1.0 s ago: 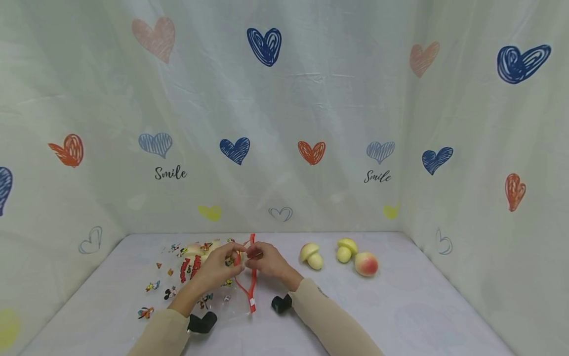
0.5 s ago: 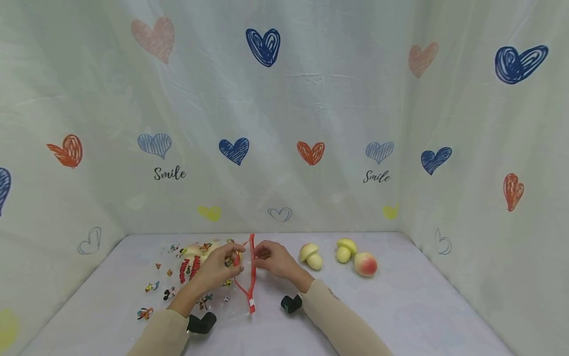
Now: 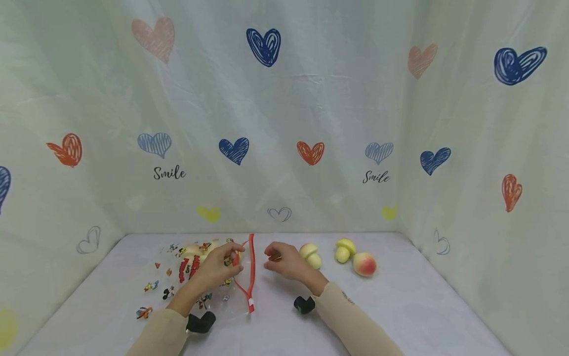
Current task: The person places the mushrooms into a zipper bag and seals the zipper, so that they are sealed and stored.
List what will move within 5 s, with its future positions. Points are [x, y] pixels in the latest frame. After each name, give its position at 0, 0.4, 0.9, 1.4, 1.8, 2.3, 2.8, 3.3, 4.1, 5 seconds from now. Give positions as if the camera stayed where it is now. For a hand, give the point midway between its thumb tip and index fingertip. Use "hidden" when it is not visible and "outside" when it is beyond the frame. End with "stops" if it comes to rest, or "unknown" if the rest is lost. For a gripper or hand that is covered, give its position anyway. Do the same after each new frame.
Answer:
right hand: [261, 263] [272, 262] [287, 256] [297, 254] [301, 254] stops

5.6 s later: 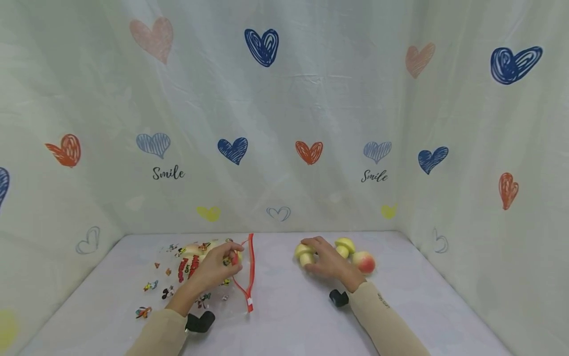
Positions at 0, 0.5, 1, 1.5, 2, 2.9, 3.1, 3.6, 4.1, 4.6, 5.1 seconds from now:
pale yellow toy mushroom: [305, 255] [303, 256] [300, 256] [295, 259] [289, 260] [282, 262] [280, 263] [275, 265] [268, 268] [258, 270] [253, 276]
right hand: [301, 256] [299, 257] [296, 259] [291, 261] [284, 263] [277, 267] [276, 267] [271, 269] [262, 271] [254, 272] [249, 278]

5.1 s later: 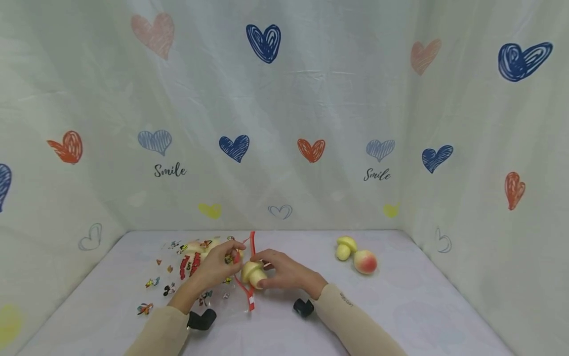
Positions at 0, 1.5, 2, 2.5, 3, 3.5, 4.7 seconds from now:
pale yellow toy mushroom: [254, 274] [249, 273] [246, 274] [242, 274] [239, 275] stops
right hand: [250, 276] [249, 277] [247, 275] [243, 274] [241, 274] [239, 276] [263, 267]

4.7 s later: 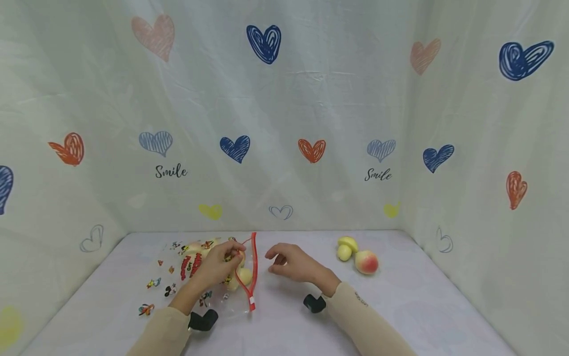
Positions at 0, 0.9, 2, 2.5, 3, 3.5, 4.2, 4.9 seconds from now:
right hand: [264, 268] [316, 263] [358, 256] [360, 259] [363, 262] [364, 263] [363, 262] [365, 258]

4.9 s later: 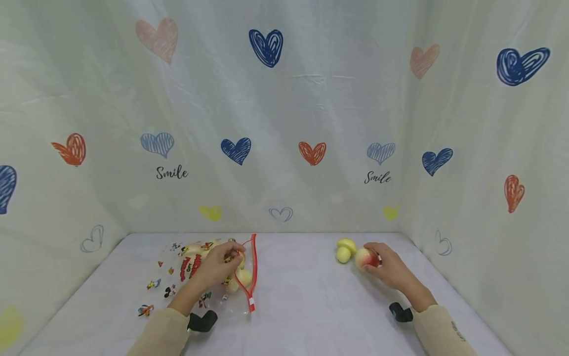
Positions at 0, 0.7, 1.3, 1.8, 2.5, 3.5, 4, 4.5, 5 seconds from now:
toy peach: [366, 259] [366, 254] [357, 255] [344, 256] [315, 258] [287, 264] [279, 267] [272, 269] [266, 273]
right hand: [365, 260] [364, 256] [353, 257] [340, 262] [310, 262] [282, 268] [273, 270] [266, 272] [261, 275]

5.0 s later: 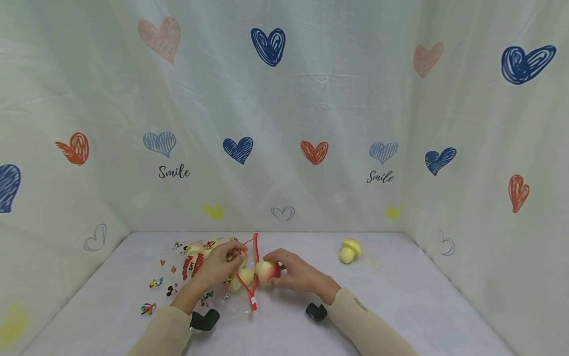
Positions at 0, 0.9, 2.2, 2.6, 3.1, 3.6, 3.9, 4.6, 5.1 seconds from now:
toy peach: [268, 272] [261, 273] [251, 273] [251, 273] [248, 274] [246, 275] [244, 275] [240, 277] [238, 277]
right hand: [263, 274] [255, 275] [248, 275] [247, 274] [246, 274] [244, 275] [242, 276] stops

